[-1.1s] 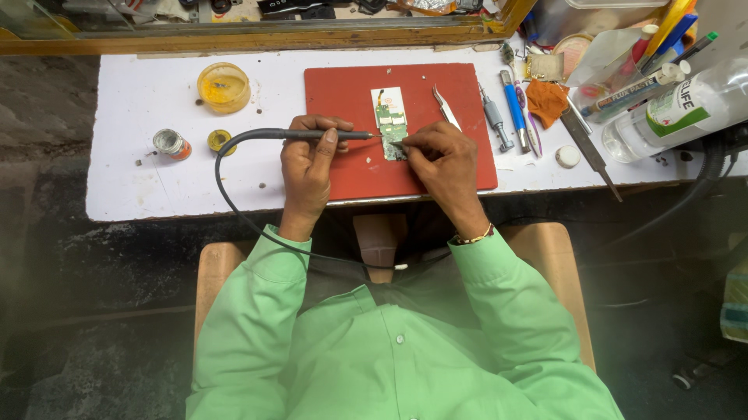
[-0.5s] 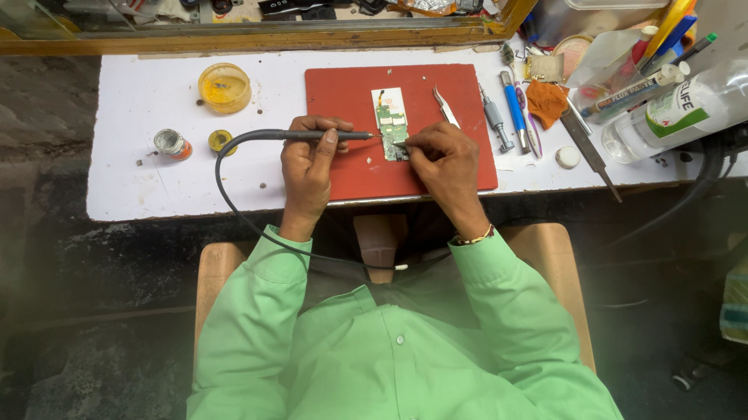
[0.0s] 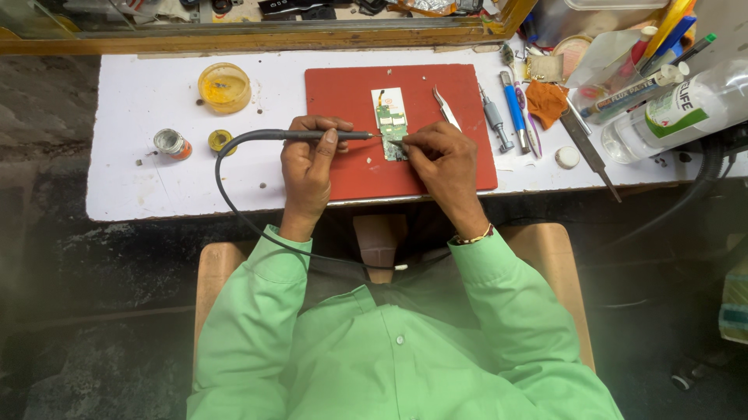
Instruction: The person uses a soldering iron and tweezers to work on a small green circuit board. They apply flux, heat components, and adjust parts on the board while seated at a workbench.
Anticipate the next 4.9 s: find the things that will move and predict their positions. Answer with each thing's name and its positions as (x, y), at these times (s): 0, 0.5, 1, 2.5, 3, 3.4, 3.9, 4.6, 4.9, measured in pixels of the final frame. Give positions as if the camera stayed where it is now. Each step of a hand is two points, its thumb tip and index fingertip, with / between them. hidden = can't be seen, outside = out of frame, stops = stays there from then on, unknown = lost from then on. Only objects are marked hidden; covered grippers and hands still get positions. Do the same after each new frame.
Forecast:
grey corded soldering iron: (330, 135) (330, 135) (330, 135) (331, 138) (331, 137) (332, 137) (332, 136) (425, 155) (499, 192)
small thin metal pick: (401, 144) (408, 143) (490, 78) (404, 144) (406, 147) (403, 141) hidden hidden hidden
left hand: (333, 130)/(334, 128) (332, 130)/(333, 127) (334, 131)/(334, 128) (335, 134)/(336, 130) (336, 134)/(336, 130) (335, 134)/(336, 130) (335, 134)/(336, 129) (415, 146)/(437, 118) (516, 216)/(538, 173)
right hand: (410, 145)/(407, 139) (420, 143)/(416, 139) (498, 78)/(503, 74) (414, 148)/(415, 142) (416, 147)/(415, 142) (414, 145)/(414, 138) (459, 122)/(459, 118) outside/(401, 400) (468, 264)/(496, 216)

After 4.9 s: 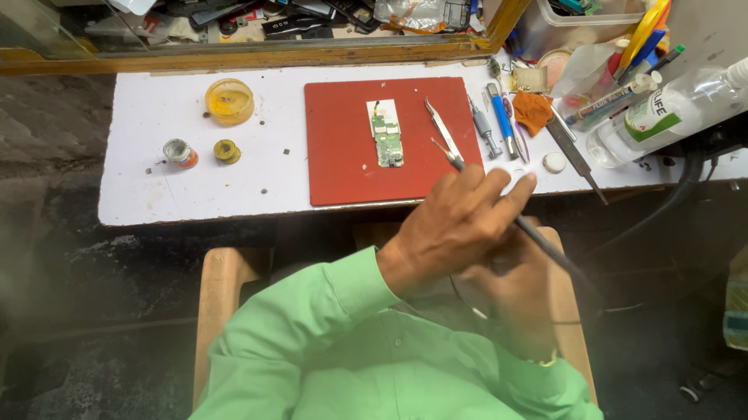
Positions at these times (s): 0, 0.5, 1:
grey corded soldering iron: (489, 195) (540, 204) (508, 206)
left hand: (506, 218)/(525, 175) (381, 115)/(367, 85) (381, 107)/(370, 106)
right hand: (461, 265)/(488, 220) (612, 246)/(563, 214) (529, 220)/(525, 202)

